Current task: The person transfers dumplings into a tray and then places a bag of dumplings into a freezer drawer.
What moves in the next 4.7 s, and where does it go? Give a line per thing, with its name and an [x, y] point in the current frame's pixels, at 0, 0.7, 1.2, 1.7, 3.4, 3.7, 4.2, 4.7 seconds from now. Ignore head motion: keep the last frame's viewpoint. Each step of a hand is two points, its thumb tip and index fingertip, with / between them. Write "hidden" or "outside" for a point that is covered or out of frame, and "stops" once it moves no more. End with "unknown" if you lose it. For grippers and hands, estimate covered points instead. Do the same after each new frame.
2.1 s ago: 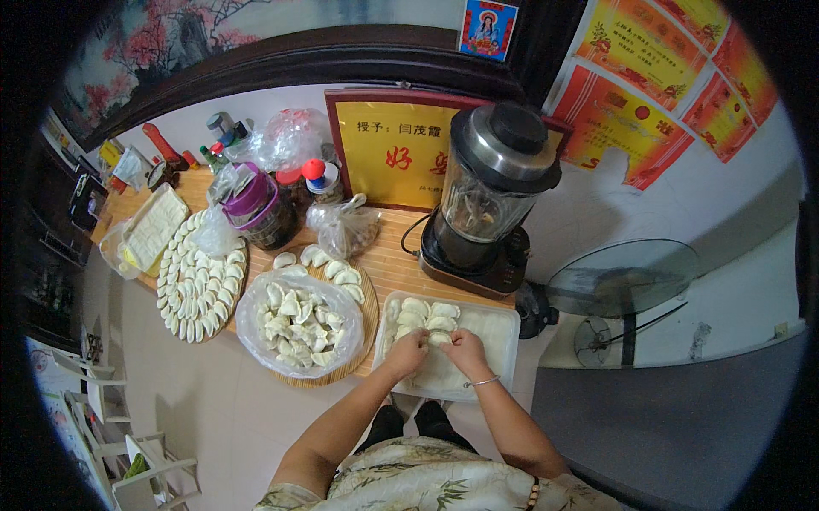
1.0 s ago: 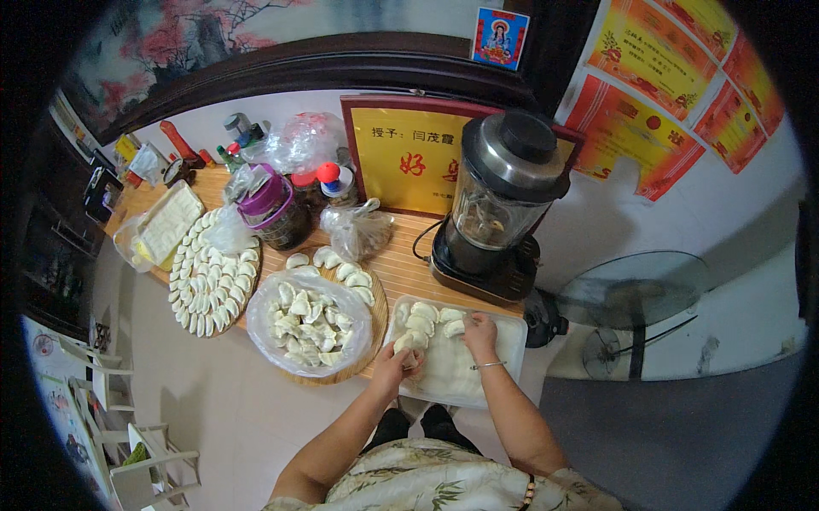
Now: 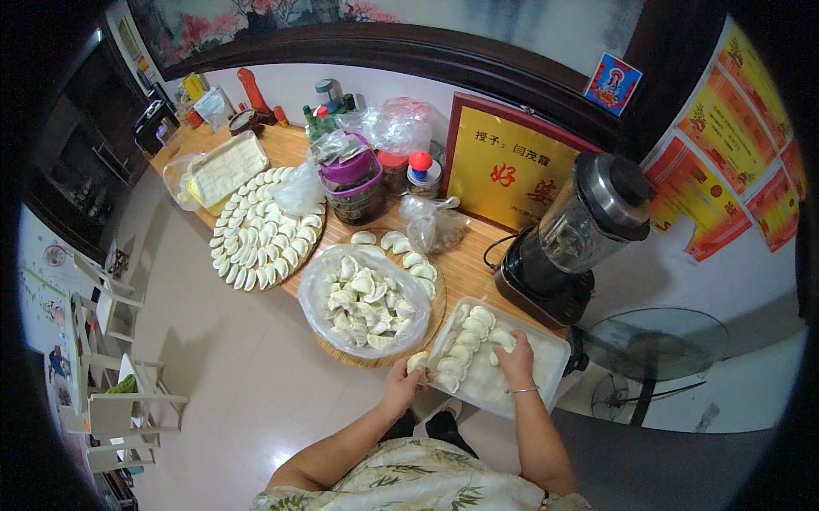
clear plastic bag of dumplings: [365, 303] [361, 303] [365, 298] [348, 300] [359, 311] stops
left hand: [420, 365]/[424, 360] [332, 335]/[310, 327] [321, 324]/[319, 319] [295, 332]/[292, 320] [442, 375]/[435, 353] [443, 374]/[435, 352] [446, 378]/[438, 356] [430, 354]/[427, 347]
right hand: [497, 347]/[516, 333] [420, 302]/[427, 294] [422, 277]/[418, 280] [419, 282]/[415, 285] [481, 317]/[487, 318] [486, 315]/[488, 319] [498, 332]/[505, 329] [476, 326]/[481, 319]

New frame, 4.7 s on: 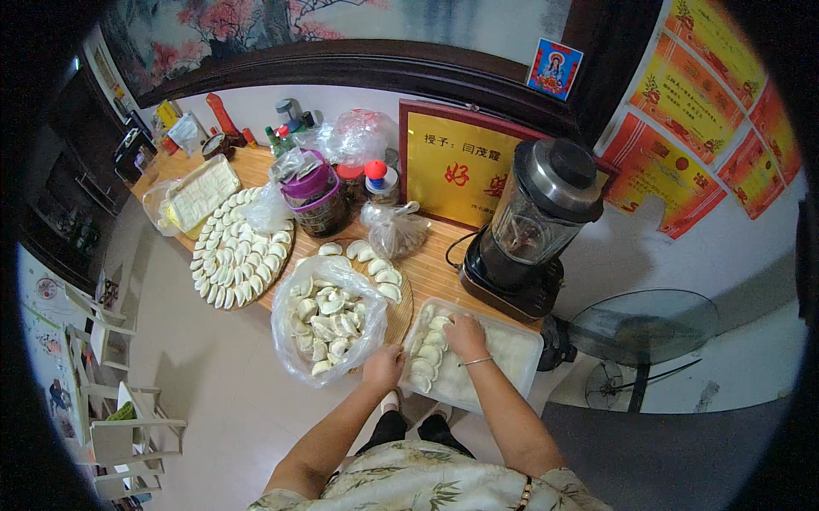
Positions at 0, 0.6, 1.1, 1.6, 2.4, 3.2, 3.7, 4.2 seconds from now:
right hand: [447, 327]/[452, 319] [456, 341]/[461, 335] [434, 341]/[440, 332] [430, 343]/[433, 332] [439, 335]/[441, 328] [434, 321]/[435, 303] [426, 329]/[435, 303] [423, 330]/[434, 304]

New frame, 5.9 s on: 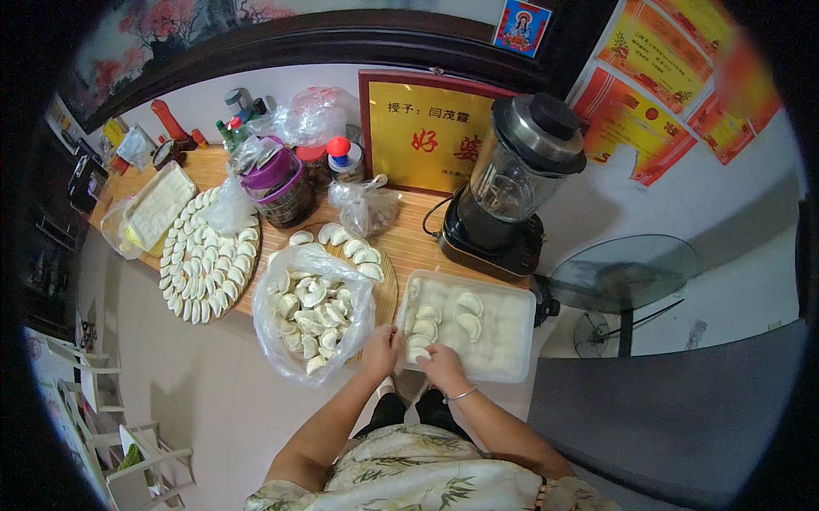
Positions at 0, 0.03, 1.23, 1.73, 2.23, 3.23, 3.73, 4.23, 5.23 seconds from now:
white dumpling: [418, 354] [421, 354] [472, 355] stops
left hand: [398, 334]/[395, 333] [397, 334]/[394, 332] [413, 356]/[405, 340] [412, 350]/[397, 330] [419, 346]/[401, 338] [421, 347]/[410, 334] [427, 341]/[426, 330] [437, 324]/[440, 300] [411, 350]/[393, 344]
right hand: [419, 359]/[428, 353] [428, 358]/[436, 351] [511, 329]/[515, 321] stops

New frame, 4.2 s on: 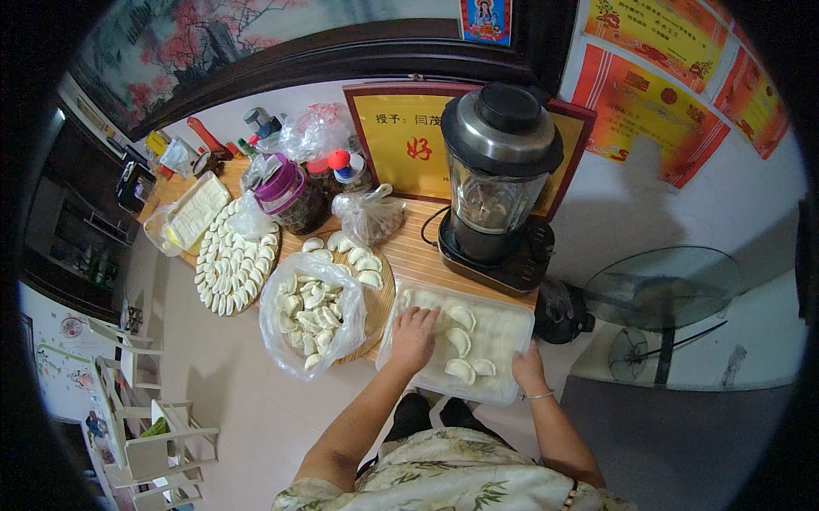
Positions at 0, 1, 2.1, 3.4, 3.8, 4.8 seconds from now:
left hand: [431, 335]/[434, 311] [404, 358]/[392, 350] [413, 363]/[390, 348] [404, 346]/[407, 325] [411, 330]/[418, 315] [421, 332]/[429, 324]

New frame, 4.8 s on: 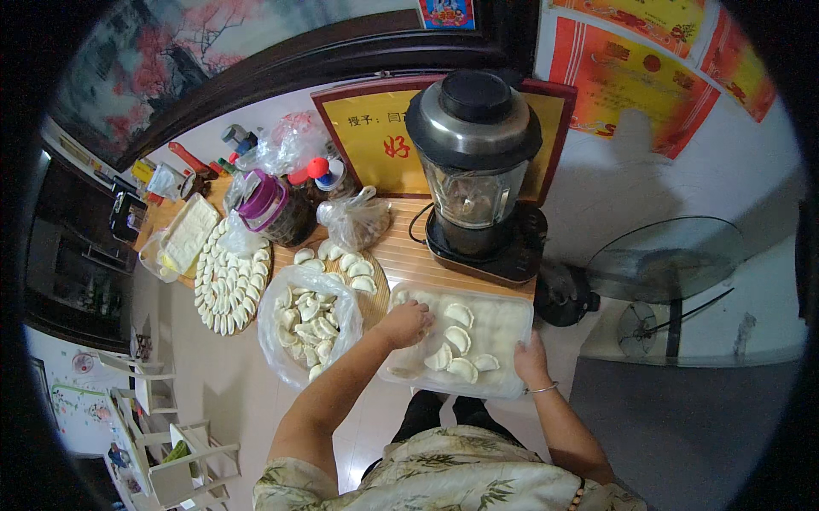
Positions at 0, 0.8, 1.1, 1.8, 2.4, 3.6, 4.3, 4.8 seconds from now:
white dumpling: [485, 363] [485, 363] [485, 363] [485, 363] [485, 363] [490, 346] [493, 349] hidden
white dumpling: hidden [389, 311] [389, 311] [389, 311] [389, 311] [369, 372] [313, 350] [301, 337]
left hand: [420, 332]/[428, 323] [422, 346]/[422, 334] [416, 334]/[400, 318] [422, 336]/[401, 324] [409, 327]/[400, 308] [428, 368]/[427, 345] [416, 345]/[416, 333] [407, 333]/[405, 321]
right hand: [520, 342]/[524, 331] [519, 343]/[527, 330] [520, 342]/[527, 329] [521, 342]/[527, 327] [519, 342]/[525, 329] [490, 357]/[495, 341] [502, 341]/[496, 341] [475, 370]/[490, 356]

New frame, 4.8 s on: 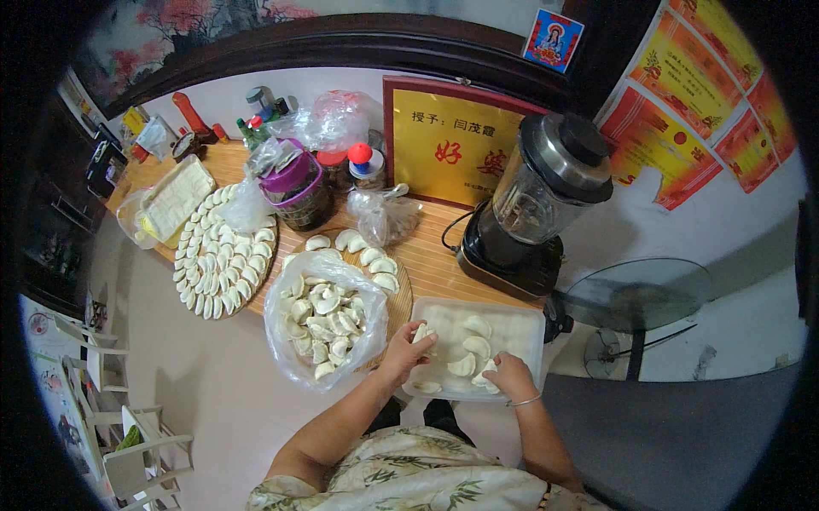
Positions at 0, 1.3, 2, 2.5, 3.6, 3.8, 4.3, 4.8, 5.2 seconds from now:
white dumpling: [422, 332] [254, 319] hidden hidden hidden hidden hidden hidden hidden
left hand: [435, 335]/[425, 324] [316, 342]/[302, 325] [423, 386]/[421, 379] [456, 372]/[448, 357] [317, 320]/[313, 306] [326, 299]/[318, 292] [317, 305]/[315, 288] [289, 301]/[278, 280] [278, 312]/[274, 308]
right hand: [485, 376]/[498, 363] [465, 302]/[461, 294] [480, 338]/[485, 320] [484, 356]/[489, 341] [363, 320]/[356, 313] [380, 314]/[373, 311] [400, 310]/[405, 306] [378, 300]/[377, 303] [387, 308]/[396, 301]

